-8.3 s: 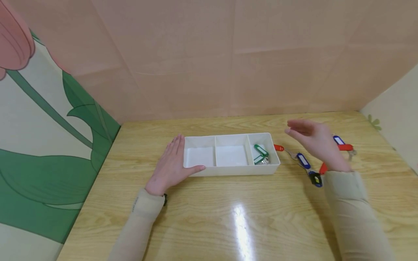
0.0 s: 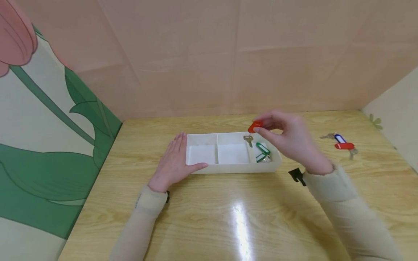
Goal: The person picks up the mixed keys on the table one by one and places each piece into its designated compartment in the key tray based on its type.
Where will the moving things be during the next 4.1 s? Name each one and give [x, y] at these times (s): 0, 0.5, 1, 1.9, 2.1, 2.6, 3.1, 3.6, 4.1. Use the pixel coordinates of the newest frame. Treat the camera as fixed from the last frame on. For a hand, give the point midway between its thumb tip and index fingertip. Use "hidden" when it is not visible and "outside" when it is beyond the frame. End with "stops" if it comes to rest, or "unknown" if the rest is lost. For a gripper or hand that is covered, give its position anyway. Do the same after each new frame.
key with red tag: [252, 133] [246, 137] [242, 141] [229, 137] [227, 136] [231, 149] stops
right hand: [263, 129] [255, 133] [251, 137] [238, 134] [238, 132] [246, 127] [250, 128] [256, 129] [265, 129]

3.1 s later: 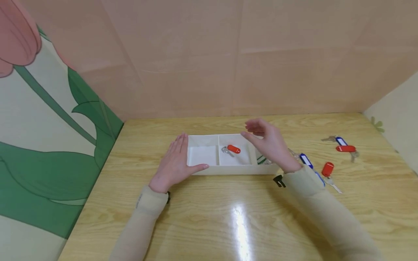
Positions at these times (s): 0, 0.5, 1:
right hand: [251, 129] [257, 130] [266, 131]

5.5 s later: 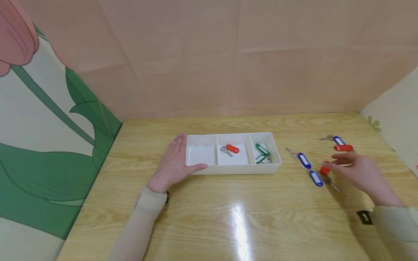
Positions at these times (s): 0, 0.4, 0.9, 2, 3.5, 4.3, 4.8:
key with red tag: [327, 175] [326, 173] [321, 170] [323, 160] [313, 144] [316, 143] [313, 141]
right hand: [336, 161] [334, 163] [326, 165] [332, 154] [323, 140] [325, 139] [322, 139]

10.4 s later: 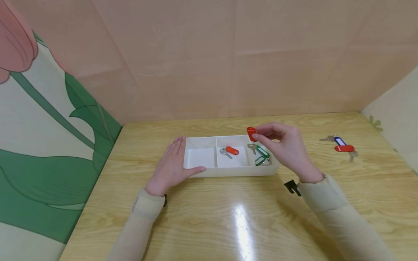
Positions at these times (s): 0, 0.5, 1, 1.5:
key with red tag: [252, 140] [250, 140] [245, 136] [235, 153]
right hand: [262, 135] [260, 135] [254, 133] [253, 132]

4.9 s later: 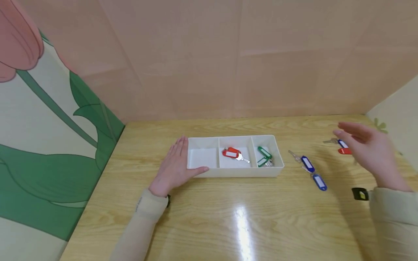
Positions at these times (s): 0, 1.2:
right hand: [345, 128] [367, 134]

